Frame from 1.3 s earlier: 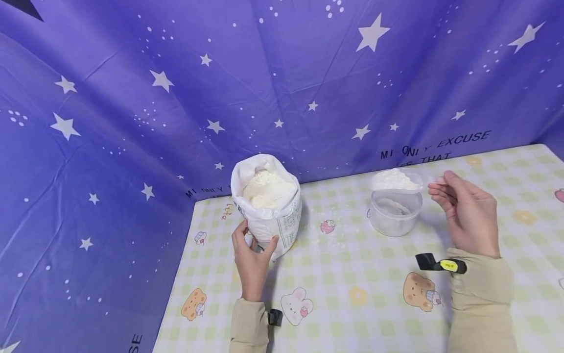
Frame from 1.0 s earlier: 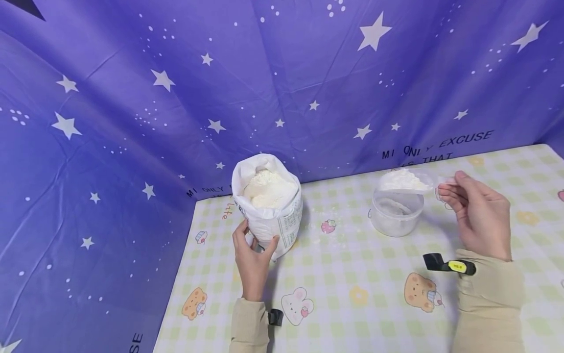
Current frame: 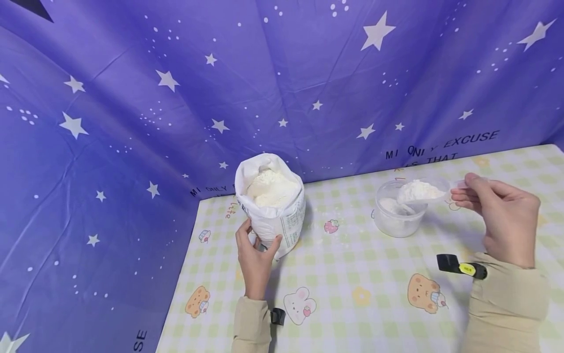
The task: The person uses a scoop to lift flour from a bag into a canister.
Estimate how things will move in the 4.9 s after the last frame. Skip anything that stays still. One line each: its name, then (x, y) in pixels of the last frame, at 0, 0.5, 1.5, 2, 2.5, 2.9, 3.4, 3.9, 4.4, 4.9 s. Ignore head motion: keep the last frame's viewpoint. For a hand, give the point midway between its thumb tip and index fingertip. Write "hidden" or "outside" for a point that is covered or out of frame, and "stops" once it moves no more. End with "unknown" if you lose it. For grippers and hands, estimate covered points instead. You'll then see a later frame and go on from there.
translucent plastic scoop: (430, 190) (428, 190) (428, 189) (427, 184) (423, 182) (402, 176) (371, 169) (341, 168) (324, 168) (307, 170)
right hand: (473, 178) (465, 176) (457, 176) (461, 174) (463, 173) (439, 167) (403, 160) (370, 158) (350, 159) (332, 161)

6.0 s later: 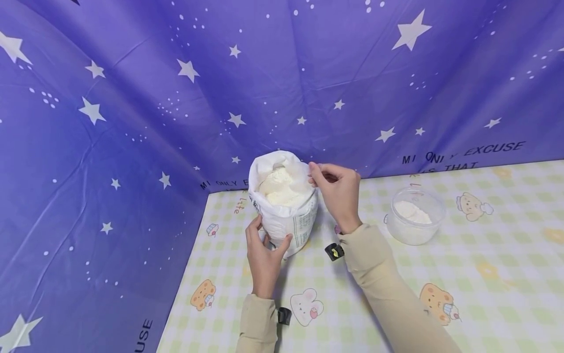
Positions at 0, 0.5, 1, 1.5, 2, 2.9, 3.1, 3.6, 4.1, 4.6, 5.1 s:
translucent plastic scoop: (299, 178) (287, 183) (281, 184) (280, 188) (279, 187) (286, 184) (289, 183) (294, 182) (300, 182) (311, 181) (322, 178)
right hand: (317, 167) (302, 172) (294, 176) (293, 181) (292, 180) (311, 169) (316, 168) (325, 170) (335, 171) (347, 173) (358, 170)

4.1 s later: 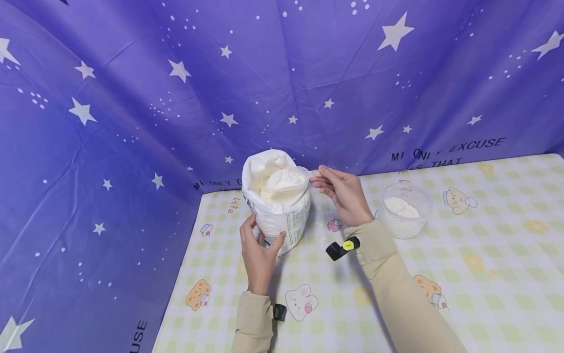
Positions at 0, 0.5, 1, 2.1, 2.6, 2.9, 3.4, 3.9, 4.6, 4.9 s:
translucent plastic scoop: (293, 179) (303, 179) (314, 176) (351, 173) (371, 171) (384, 171) (403, 172) (420, 178) (432, 188) (433, 190)
right hand: (326, 169) (337, 170) (348, 168) (391, 167) (415, 168) (429, 168) (450, 170) (469, 172) (481, 174) (479, 174)

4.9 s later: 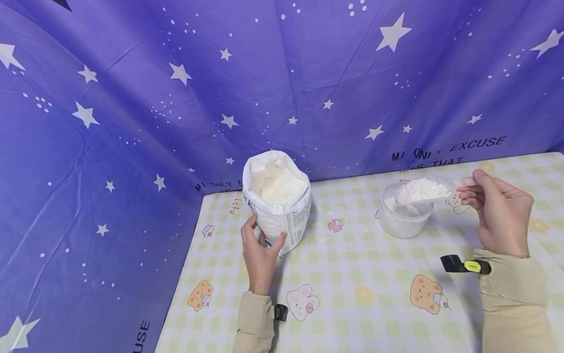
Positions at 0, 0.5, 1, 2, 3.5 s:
translucent plastic scoop: (433, 189) (432, 191) (430, 191) (437, 179) (373, 166)
right hand: (479, 173) (475, 171) (467, 170) (474, 160) (407, 146)

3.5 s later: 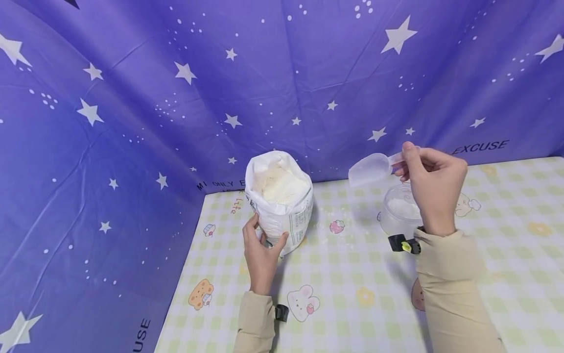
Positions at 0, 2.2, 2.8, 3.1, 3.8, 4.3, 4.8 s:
translucent plastic scoop: (376, 168) (312, 173) (309, 174) (306, 176) (298, 182) (293, 184) (286, 186)
right hand: (411, 148) (328, 161) (326, 161) (322, 163) (312, 172) (307, 175) (300, 180)

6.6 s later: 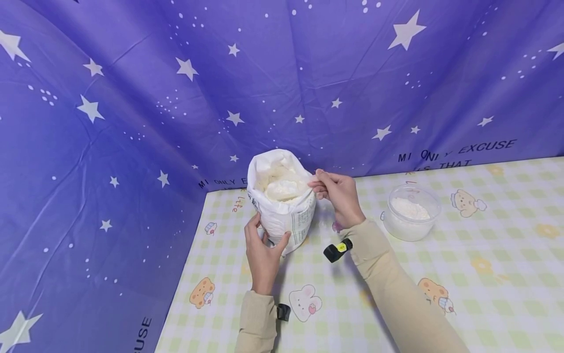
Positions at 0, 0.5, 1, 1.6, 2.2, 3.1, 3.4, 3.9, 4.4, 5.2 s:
translucent plastic scoop: (291, 188) (291, 186) (294, 184) (300, 181) (314, 178) (336, 177) (348, 175) (367, 176) (388, 175) (423, 174)
right hand: (322, 174) (324, 173) (328, 172) (335, 171) (348, 170) (374, 170) (386, 170) (408, 171) (433, 172) (472, 174)

